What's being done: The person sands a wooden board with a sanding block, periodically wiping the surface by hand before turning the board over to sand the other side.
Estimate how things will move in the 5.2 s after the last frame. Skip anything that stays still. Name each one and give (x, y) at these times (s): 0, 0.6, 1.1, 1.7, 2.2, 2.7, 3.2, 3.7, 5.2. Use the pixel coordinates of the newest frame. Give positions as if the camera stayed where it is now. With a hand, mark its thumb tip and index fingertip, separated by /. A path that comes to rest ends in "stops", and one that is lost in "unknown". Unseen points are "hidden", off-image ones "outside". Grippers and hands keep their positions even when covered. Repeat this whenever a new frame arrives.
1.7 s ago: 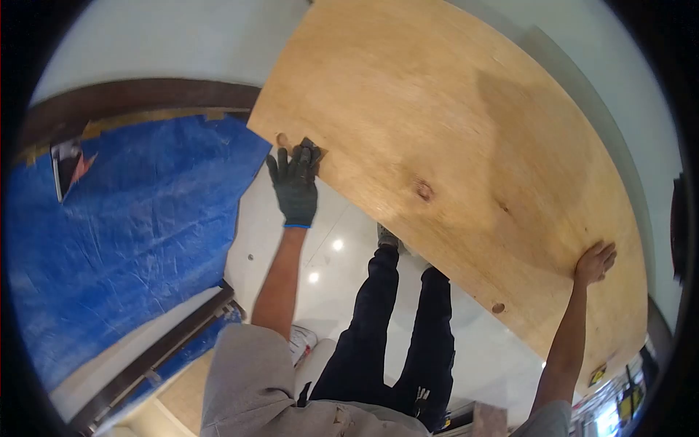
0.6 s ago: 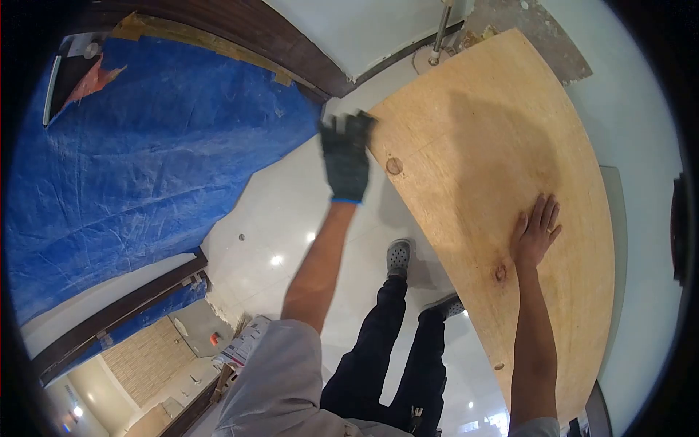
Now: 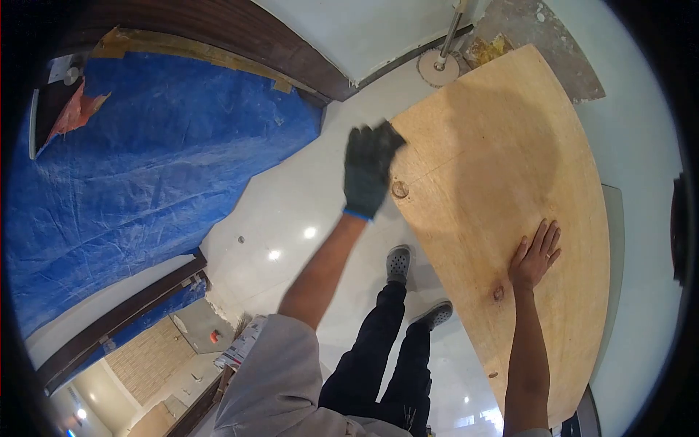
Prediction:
black sanding block: (388, 141) (394, 156) (394, 105) (445, 236) (506, 238) (410, 183) (451, 83) (493, 56) (386, 125)
left hand: (388, 162)/(394, 137) (397, 182)/(404, 158) (401, 125)/(410, 101) (444, 232)/(440, 238) (493, 224)/(494, 236) (375, 130)/(376, 146) (351, 150)/(385, 150) (354, 150)/(386, 147) (341, 160)/(383, 174)
right hand: (526, 237)/(546, 219) (526, 237)/(546, 220) (522, 240)/(545, 222) (523, 241)/(541, 223) (496, 250)/(511, 223) (418, 211)/(415, 183) (460, 100)/(444, 87) (490, 85)/(479, 65) (393, 144)/(382, 128)

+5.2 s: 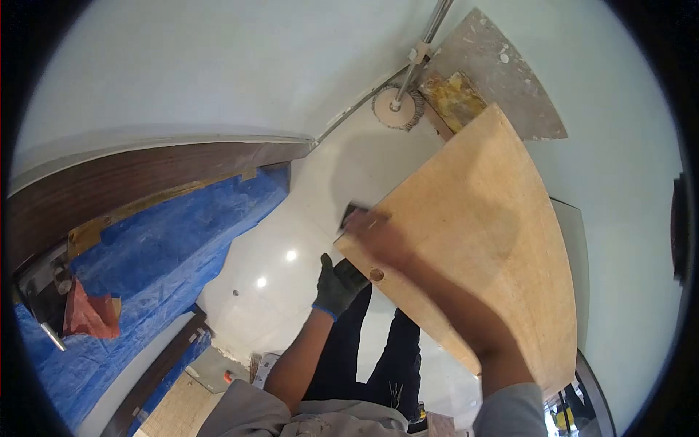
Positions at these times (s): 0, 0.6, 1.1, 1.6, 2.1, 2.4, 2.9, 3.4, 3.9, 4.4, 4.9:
black sanding block: (356, 216) (386, 191) (510, 123) (518, 139) (508, 138) (567, 262) (557, 223) (508, 120) (428, 156) (455, 162) (422, 159)
left hand: (322, 254)/(359, 252) (322, 240)/(340, 237) (430, 219)/(411, 176) (429, 222)/(409, 174) (426, 220)/(407, 173) (426, 219)/(407, 174) (429, 218)/(405, 173) (384, 224)/(355, 190) (353, 244)/(348, 236) (356, 269)/(362, 260) (355, 267)/(362, 257)
right hand: (365, 234)/(353, 220) (389, 213)/(378, 196) (520, 157)/(520, 135) (520, 163)/(525, 148) (508, 151)/(512, 137) (557, 262)/(561, 253) (549, 222)/(553, 211) (509, 132)/(508, 113) (435, 178)/(426, 158) (453, 183)/(447, 157) (427, 180)/(415, 156)

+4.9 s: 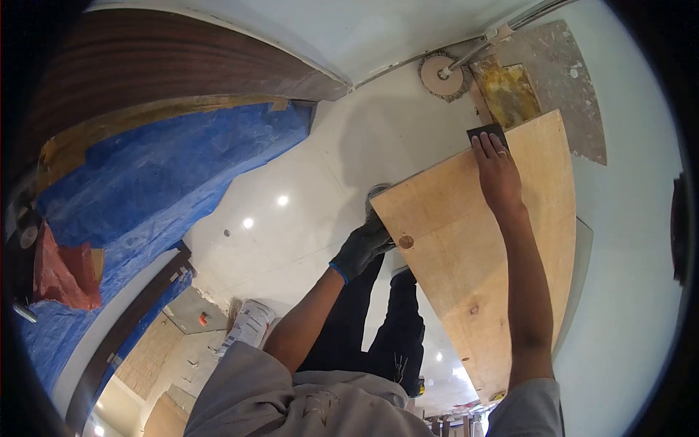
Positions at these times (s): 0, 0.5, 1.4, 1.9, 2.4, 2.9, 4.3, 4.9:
black sanding block: (487, 138) (422, 166) (423, 287) (444, 323) (468, 338) (476, 365) (460, 319) (447, 295)
left hand: (387, 229)/(393, 219) (366, 223)/(382, 223) (362, 184)/(361, 165) (491, 309)/(507, 310) (486, 312)/(503, 314) (516, 298)/(532, 295) stops
right hand: (486, 159)/(480, 132) (410, 193)/(415, 167) (413, 306)/(416, 288) (450, 315)/(444, 327) (464, 332)/(469, 338) (470, 356)/(481, 355) (446, 327)/(463, 319) (435, 303)/(451, 298)

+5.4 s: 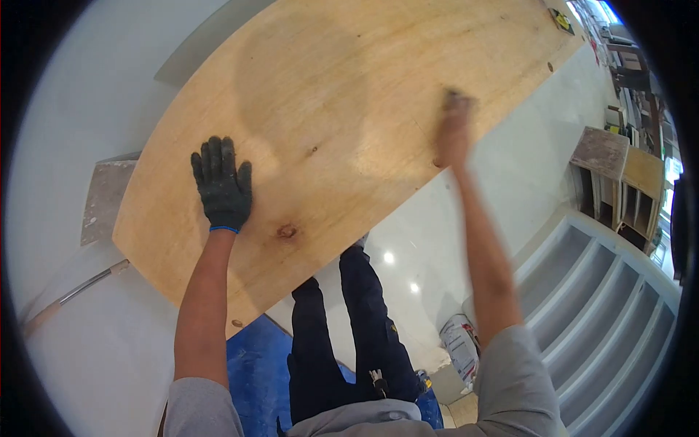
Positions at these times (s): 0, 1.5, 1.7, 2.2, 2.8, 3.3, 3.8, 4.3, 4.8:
black sanding block: (458, 105) (232, 227) (195, 299) (171, 305) (145, 267) (131, 263) (133, 313) (129, 291) (173, 335)
left hand: (244, 164)/(227, 139) (190, 312)/(190, 304) (176, 322)/(189, 300) (211, 353)/(220, 336) (214, 323)/(219, 315) (210, 323)/(219, 318) (205, 324)/(216, 318) (206, 323)/(217, 317) (210, 330)/(216, 317)
right hand: (440, 129)/(446, 109) (254, 240)/(241, 223) (216, 294)/(198, 283) (186, 310)/(173, 298) (163, 275)/(148, 270) (138, 250)/(124, 243) (134, 292)/(126, 285) (133, 280)/(122, 274) (170, 315)/(161, 313)

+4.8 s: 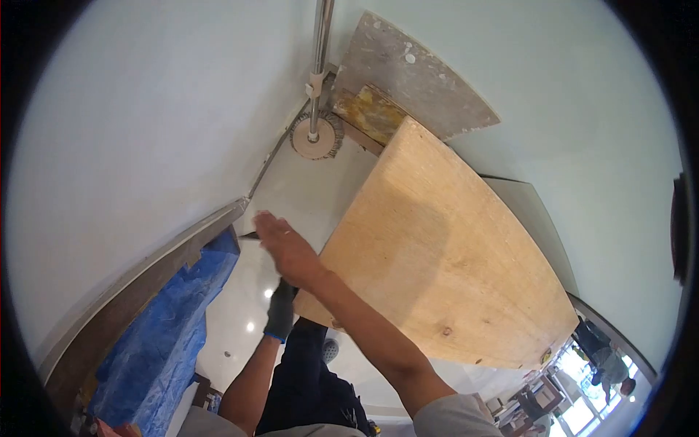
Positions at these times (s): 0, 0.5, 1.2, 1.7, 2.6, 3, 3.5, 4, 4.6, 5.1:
black sanding block: (258, 232) (269, 291) (282, 295) (506, 281) (528, 305) (535, 328) (523, 286) (523, 296) (526, 288) (554, 298)
left hand: (291, 282)/(298, 273) (257, 302)/(291, 297) (265, 313)/(265, 305) (268, 268)/(268, 257) (505, 256)/(514, 237) stops
right hand: (302, 228)/(287, 200) (300, 288)/(295, 264) (292, 319)/(280, 299) (492, 288)/(506, 277) (518, 307)/(530, 302) (531, 329)/(537, 325) (521, 293)/(525, 284) (521, 303)/(532, 299) (518, 301)/(530, 291) (550, 305)/(557, 298)

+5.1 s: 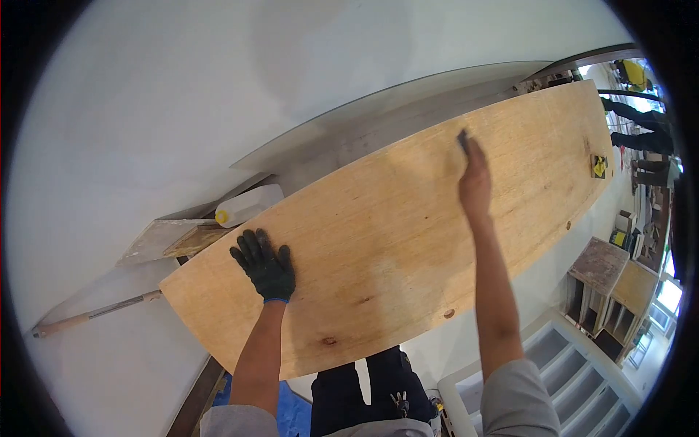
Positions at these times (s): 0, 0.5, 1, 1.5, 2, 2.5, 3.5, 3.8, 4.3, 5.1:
black sanding block: (465, 143) (473, 132) (359, 200) (344, 218) (321, 202) (371, 185) (285, 187) (248, 265) (380, 206) (221, 301)
right hand: (470, 160)/(469, 138) (464, 137)/(477, 126) (356, 213)/(352, 191) (345, 230)/(339, 205) (316, 216)/(314, 191) (362, 189)/(369, 170) (295, 214)/(278, 190) (250, 281)/(241, 259) (372, 200)/(384, 180) (227, 311)/(215, 299)

